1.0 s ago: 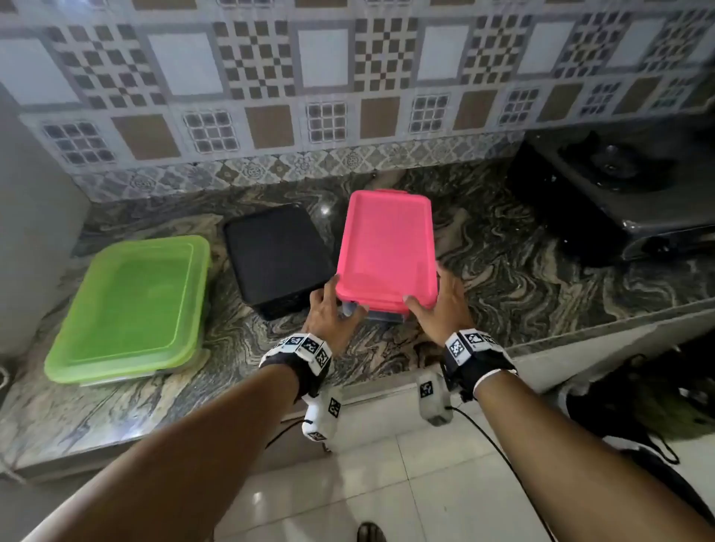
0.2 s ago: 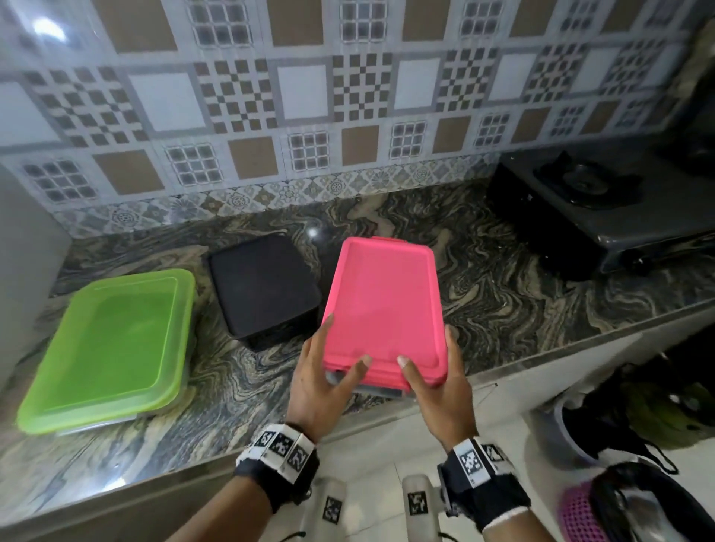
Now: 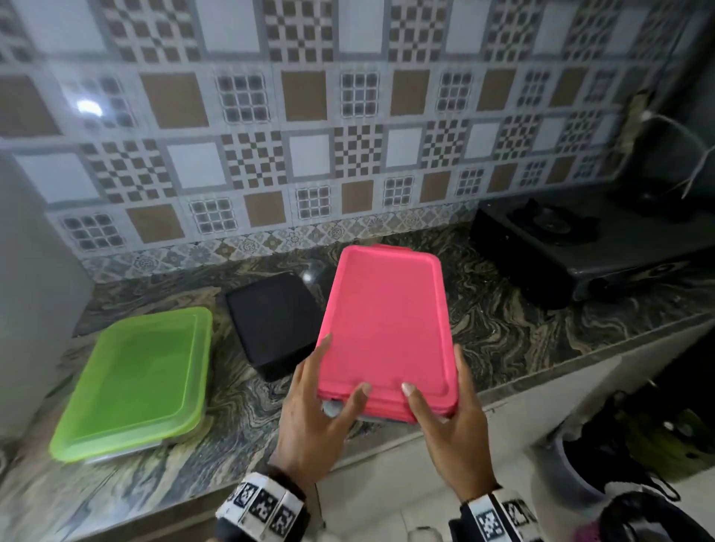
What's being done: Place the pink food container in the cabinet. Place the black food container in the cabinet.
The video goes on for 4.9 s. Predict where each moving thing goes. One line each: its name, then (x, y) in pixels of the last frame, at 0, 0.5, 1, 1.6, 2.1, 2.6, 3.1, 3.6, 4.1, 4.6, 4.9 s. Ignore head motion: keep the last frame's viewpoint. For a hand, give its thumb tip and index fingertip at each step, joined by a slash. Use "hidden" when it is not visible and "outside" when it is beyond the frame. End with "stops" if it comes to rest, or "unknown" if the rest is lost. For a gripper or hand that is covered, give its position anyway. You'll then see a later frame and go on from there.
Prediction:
pink-lidded food container: (388, 331) (285, 185) hidden outside outside outside stops
black food container: (276, 322) (276, 322) (276, 322) (276, 322) (276, 322) (276, 322) (276, 322) (280, 319) (290, 350) (197, 279) outside
left hand: (366, 389)/(327, 336) (148, 396)/(92, 203) unknown
right hand: (404, 390)/(453, 342) (355, 392)/(534, 168) unknown

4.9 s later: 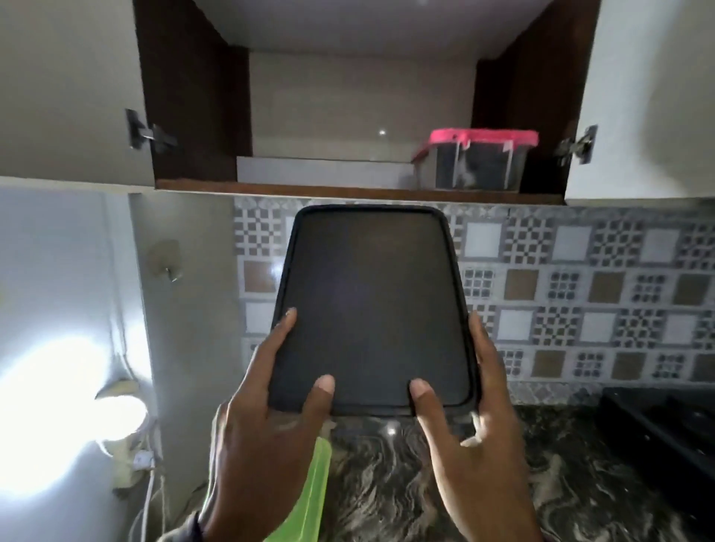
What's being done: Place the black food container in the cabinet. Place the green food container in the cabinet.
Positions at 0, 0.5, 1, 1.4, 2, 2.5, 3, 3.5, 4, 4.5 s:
black food container: (373, 310) (366, 142) (374, 155) stops
green-lidded food container: (306, 501) (306, 501) (306, 501) (306, 501) (306, 501) (306, 501) (306, 501) (270, 421) (245, 448) (187, 448)
left hand: (328, 392)/(293, 315) (332, 144)/(310, 120) (353, 110)/(342, 135) (362, 122)/(340, 135) (336, 161)/(311, 134) (266, 421)/(256, 391) outside/(214, 537) (242, 532)/(227, 503) outside/(218, 537) (176, 502)/(159, 446)
right hand: (419, 391)/(473, 316) (404, 147)/(428, 127) (401, 107)/(419, 137) (406, 124)/(417, 135) (405, 170)/(420, 143) (321, 422)/(338, 388) outside/(316, 532) (285, 537)/(314, 496) outside/(320, 515) (279, 475)/(322, 411)

